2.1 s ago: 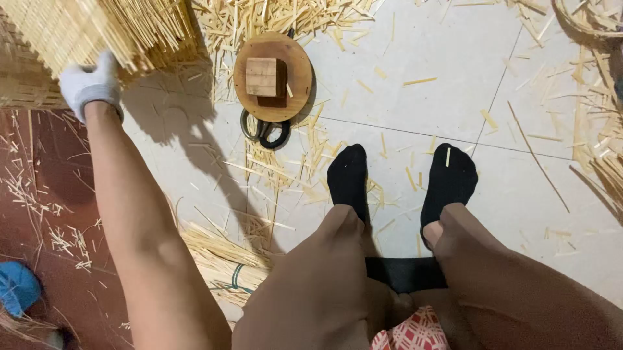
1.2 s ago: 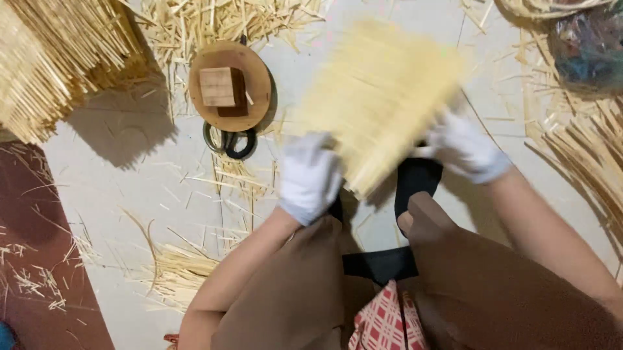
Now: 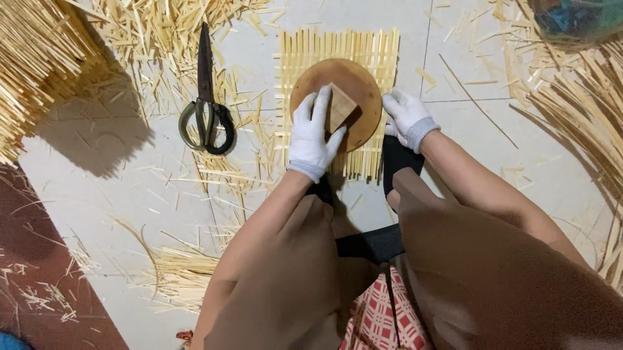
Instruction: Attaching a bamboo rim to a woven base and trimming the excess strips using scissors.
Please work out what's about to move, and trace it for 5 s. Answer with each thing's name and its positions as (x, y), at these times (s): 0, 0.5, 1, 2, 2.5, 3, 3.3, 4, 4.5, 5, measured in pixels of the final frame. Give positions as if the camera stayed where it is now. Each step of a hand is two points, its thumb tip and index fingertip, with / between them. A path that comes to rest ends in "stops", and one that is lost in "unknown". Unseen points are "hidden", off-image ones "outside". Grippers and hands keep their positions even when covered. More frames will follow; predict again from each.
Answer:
square woven bamboo mat: (338, 102) (337, 103) (337, 103) (345, 103) (349, 103) (327, 93) (325, 91) (327, 85) (329, 78) (330, 76)
round wooden mold with block handle: (337, 104) (338, 102) (338, 102) (345, 106) (346, 106) (326, 110) hidden hidden hidden hidden
left hand: (342, 130)/(324, 86) (343, 129)/(327, 84) (343, 129)/(327, 84) (294, 167)/(293, 175) (166, 170)/(171, 166) (166, 262)/(163, 269) (172, 207)/(164, 195) (323, 115)/(326, 97) (307, 74)/(287, 31) (306, 69)/(281, 27)
right hand: (384, 96)/(383, 89) (384, 97)/(384, 90) (387, 94)/(380, 90) (370, 100)/(361, 93) (374, 103)/(363, 95) (358, 118)/(354, 87) (349, 103)/(325, 103) (354, 104)/(334, 74) (355, 91)/(334, 14) (352, 87)/(349, 7)

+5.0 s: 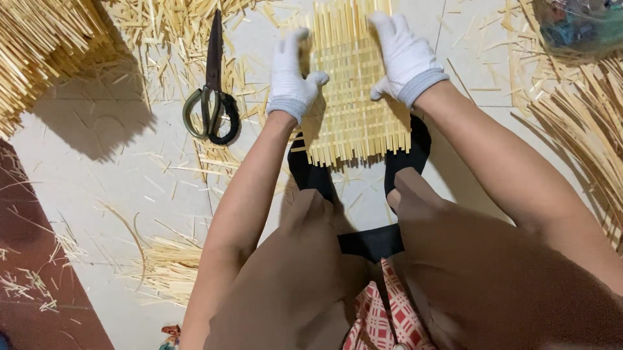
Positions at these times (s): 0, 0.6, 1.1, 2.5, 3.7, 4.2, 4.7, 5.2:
left hand: (328, 77)/(308, 35) (323, 78)/(304, 47) (325, 106)/(330, 73) (333, 151)/(339, 96) (361, 149)/(363, 106) (365, 153)/(365, 105) (332, 108)/(313, 89) (329, 113)/(315, 97)
right hand: (372, 97)/(376, 21) (372, 97)/(373, 27) (373, 103)/(368, 70) (380, 141)/(372, 81) (331, 80)/(333, 41) (371, 87)/(387, 60) (384, 108)/(412, 86) (389, 106)/(387, 81)

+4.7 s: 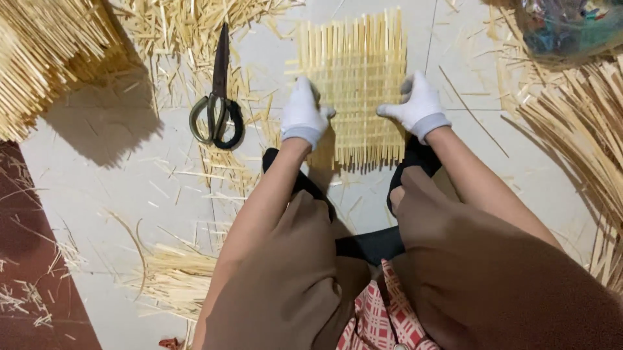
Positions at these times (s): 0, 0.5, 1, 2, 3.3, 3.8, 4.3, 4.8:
square woven bamboo mat: (352, 90) (351, 96) (352, 92) (357, 83) (348, 70) stops
thin bamboo rim hoop: hidden hidden hidden hidden outside (349, 80) (349, 79) (347, 75)
left hand: (330, 111)/(312, 93) (327, 115)/(313, 101) (329, 111)/(298, 82) (336, 120)/(350, 101) (336, 94)/(334, 72) (295, 90)/(282, 54) (298, 80)/(293, 64) (300, 80)/(295, 66)
right hand: (379, 111)/(405, 90) (384, 107)/(382, 85) (380, 112)/(407, 71) (382, 104)/(406, 71) outside (425, 65)/(414, 53) (398, 54)/(401, 40) (389, 60)/(392, 41)

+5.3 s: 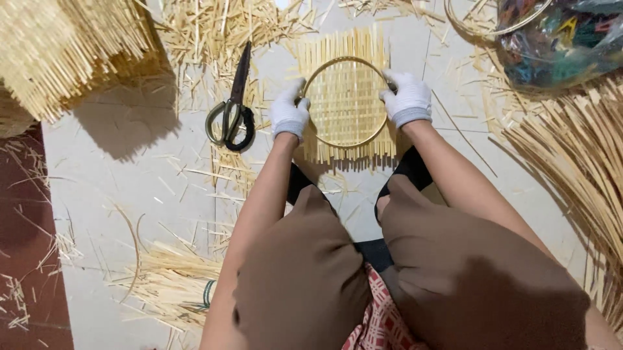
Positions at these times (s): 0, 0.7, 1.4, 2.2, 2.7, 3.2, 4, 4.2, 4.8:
square woven bamboo mat: (345, 100) (351, 121) (348, 121) (356, 135) (356, 138) (353, 141) (350, 143) (348, 148) (354, 152)
thin bamboo rim hoop: (346, 101) (352, 125) (348, 126) (356, 135) (356, 137) (353, 138) (350, 143) (348, 148) (353, 150)
left hand: (306, 99)/(301, 81) (314, 125)/(312, 108) (312, 120)/(309, 110) (345, 104)/(353, 93) (344, 106)/(357, 94) (348, 101)/(355, 95) (330, 114)/(333, 107) (323, 131)/(320, 122) (325, 127)/(326, 122)
right hand: (382, 93)/(385, 72) (389, 117)/(391, 99) (386, 116)/(386, 102) (377, 104)/(368, 95) (371, 102)/(366, 96) (359, 94)/(364, 100) (355, 99)/(360, 103) (353, 101)/(353, 98) (328, 114)/(334, 118)

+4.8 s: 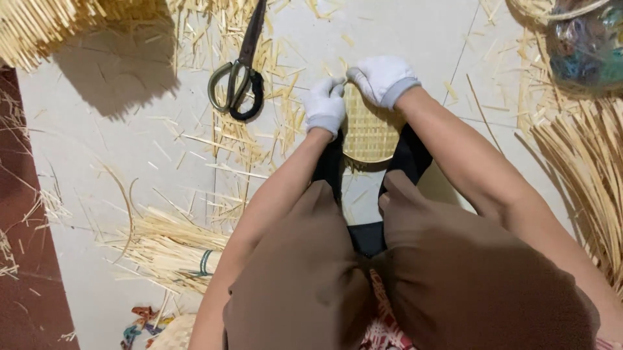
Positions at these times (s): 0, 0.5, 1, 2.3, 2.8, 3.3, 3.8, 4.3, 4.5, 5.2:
square woven bamboo mat: (370, 121) (370, 118) (373, 123) (370, 106) (370, 106) (408, 118) (408, 118) (393, 89) (397, 94) (381, 92)
thin bamboo rim hoop: (370, 119) (370, 117) (373, 123) (370, 105) (370, 106) (408, 118) (408, 118) (395, 92) (396, 97) (381, 94)
left hand: (341, 85)/(342, 79) (334, 90)/(320, 74) (369, 166)/(371, 178) (354, 68)/(352, 65) (333, 94)/(335, 78) (272, 95)/(261, 74) (314, 157)/(316, 141) (356, 109)/(353, 99) (348, 118)/(362, 88) (353, 100)/(356, 86)
right hand: (350, 71)/(355, 77) (349, 70)/(357, 65) (322, 105)/(336, 107) (374, 51)/(378, 64) (381, 46)/(383, 61) (528, 146)/(537, 104) outside (526, 161)/(539, 125) (397, 123)/(410, 93) (403, 90)/(409, 84)

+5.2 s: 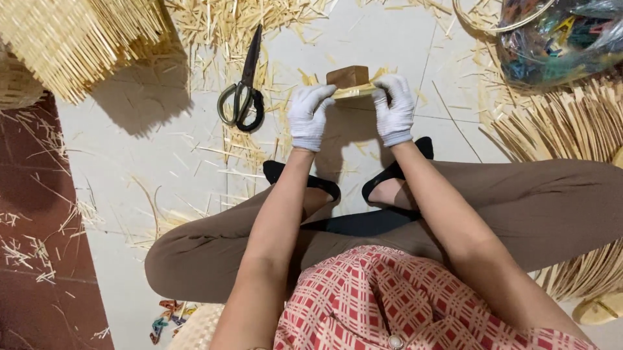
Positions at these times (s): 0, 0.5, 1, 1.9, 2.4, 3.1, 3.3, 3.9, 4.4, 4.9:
square woven bamboo mat: (352, 91) (352, 88) (358, 94) (357, 105) (381, 41) (368, 42) (365, 106) (370, 90) (370, 90) (353, 84)
round wooden mold with block handle: (349, 79) (360, 78) (357, 84) (358, 104) (375, 42) (362, 47) (360, 106) (370, 89) (370, 89) (352, 79)
thin bamboo rim hoop: (352, 93) (354, 90) (360, 96) (357, 107) (379, 46) (367, 45) (364, 109) (370, 93) (370, 93) (353, 89)
large dark scissors: (245, 85) (245, 85) (245, 85) (245, 85) (245, 85) (245, 85) (245, 85) (263, 86) (265, 87) (278, 124)
left hand: (331, 102)/(332, 89) (325, 105)/(323, 88) (337, 100)/(337, 91) (239, 164)/(231, 142) (277, 176)/(270, 154) (274, 176)/(265, 156) (280, 173)/(273, 152) (269, 106)/(254, 95) (274, 97)/(261, 99) (305, 129)/(289, 127)
right hand: (373, 90)/(377, 85) (385, 92)/(389, 74) (376, 96)/(389, 87) (356, 121)/(376, 95) (355, 55)/(381, 13) (347, 80)/(376, 25) (352, 115)/(371, 67) (407, 179)/(411, 156) (405, 142)/(398, 109) (384, 100)/(384, 84)

